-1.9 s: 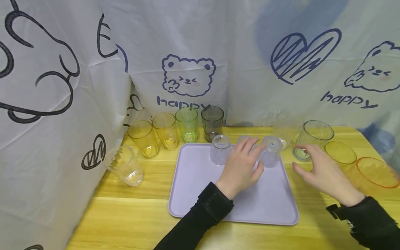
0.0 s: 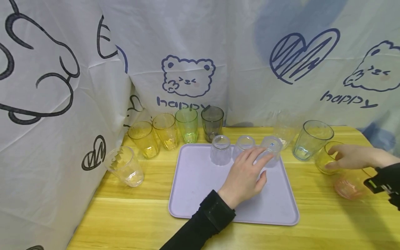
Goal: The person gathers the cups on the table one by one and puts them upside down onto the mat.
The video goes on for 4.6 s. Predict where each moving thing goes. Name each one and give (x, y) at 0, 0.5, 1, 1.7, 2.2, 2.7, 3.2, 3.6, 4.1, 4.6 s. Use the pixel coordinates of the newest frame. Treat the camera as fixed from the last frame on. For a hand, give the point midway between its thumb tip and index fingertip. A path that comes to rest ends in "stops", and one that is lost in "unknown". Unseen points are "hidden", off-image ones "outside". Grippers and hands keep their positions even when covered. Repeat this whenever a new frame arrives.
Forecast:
small amber translucent cup: (331, 158) (328, 159) (317, 168) (313, 170) (313, 170) (310, 169) (295, 159) (267, 152) (251, 153) (248, 155)
left hand: (263, 161) (262, 162) (263, 163) (263, 164) (265, 166) (263, 166) (251, 159) (236, 151) (237, 154) (243, 159)

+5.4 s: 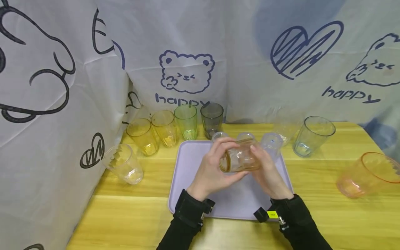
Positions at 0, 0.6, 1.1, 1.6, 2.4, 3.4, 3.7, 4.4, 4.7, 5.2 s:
small amber translucent cup: (239, 156) (217, 155) (196, 151) (197, 151) (199, 148) (199, 148) (199, 148) (199, 146) stops
left hand: (239, 157) (217, 155) (198, 148) (200, 146) (203, 141) (203, 141) (203, 141) (202, 139) (186, 137) (142, 137)
right hand: (244, 143) (241, 146) (227, 150) (226, 150) (225, 150) (225, 151) (225, 151) (226, 145) (220, 148) (204, 150)

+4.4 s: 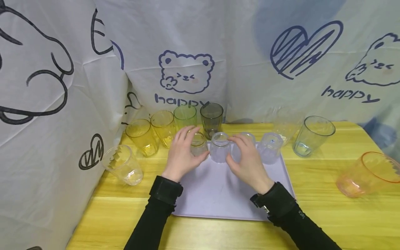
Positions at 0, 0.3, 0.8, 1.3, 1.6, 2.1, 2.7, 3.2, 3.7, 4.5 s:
tall clear cup: (124, 165) (124, 165) (124, 165) (124, 165) (125, 163) (136, 161) (150, 157) (151, 156) (152, 152) (191, 144)
left hand: (202, 139) (186, 137) (141, 137) (122, 142) (121, 145) (137, 143) (152, 145) (155, 146) (156, 143) (192, 137)
right hand: (226, 145) (220, 149) (204, 151) (196, 153) (195, 154) (196, 154) (196, 155) (196, 155) (198, 155) (216, 152)

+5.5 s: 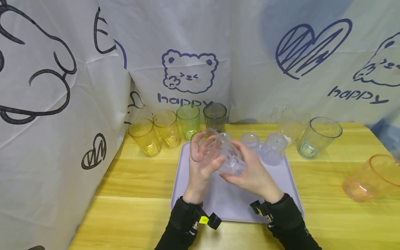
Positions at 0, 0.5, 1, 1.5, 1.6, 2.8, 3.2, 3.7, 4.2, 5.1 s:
tall clear cup: (222, 152) (225, 152) (231, 152) (232, 160) (232, 162) (232, 161) (232, 156) (239, 154) (249, 157) (246, 159)
left hand: (212, 143) (214, 141) (211, 145) (225, 159) (225, 161) (222, 161) (222, 157) (231, 158) (240, 163) (231, 157)
right hand: (222, 157) (225, 158) (234, 157) (239, 161) (239, 162) (236, 159) (245, 145) (250, 138) (249, 139) (245, 143)

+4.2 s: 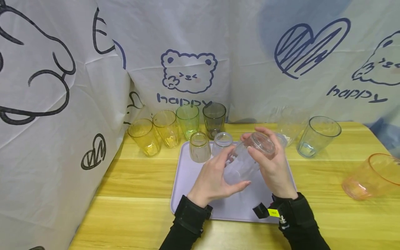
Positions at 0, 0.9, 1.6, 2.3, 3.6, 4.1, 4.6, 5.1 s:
tall clear cup: (249, 157) (245, 158) (226, 165) (195, 164) (195, 164) (193, 164) stops
left hand: (239, 162) (231, 157) (189, 142) (179, 141) (185, 143) (184, 142) (184, 141) (190, 140)
right hand: (248, 139) (244, 142) (219, 149) (186, 150) (196, 156) (194, 157) (196, 156) (213, 151)

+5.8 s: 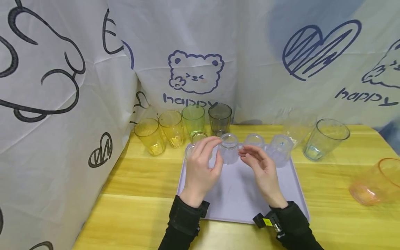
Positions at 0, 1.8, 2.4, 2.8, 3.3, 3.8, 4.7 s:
tall orange translucent cup: (377, 182) (377, 182) (388, 181) (387, 182) (384, 179) (360, 156) (284, 145)
left hand: (218, 145) (275, 157) (289, 161) (287, 162) (274, 158) (249, 146) (245, 151)
right hand: (241, 150) outside (386, 168) (376, 171) (372, 168) (346, 149) (285, 135)

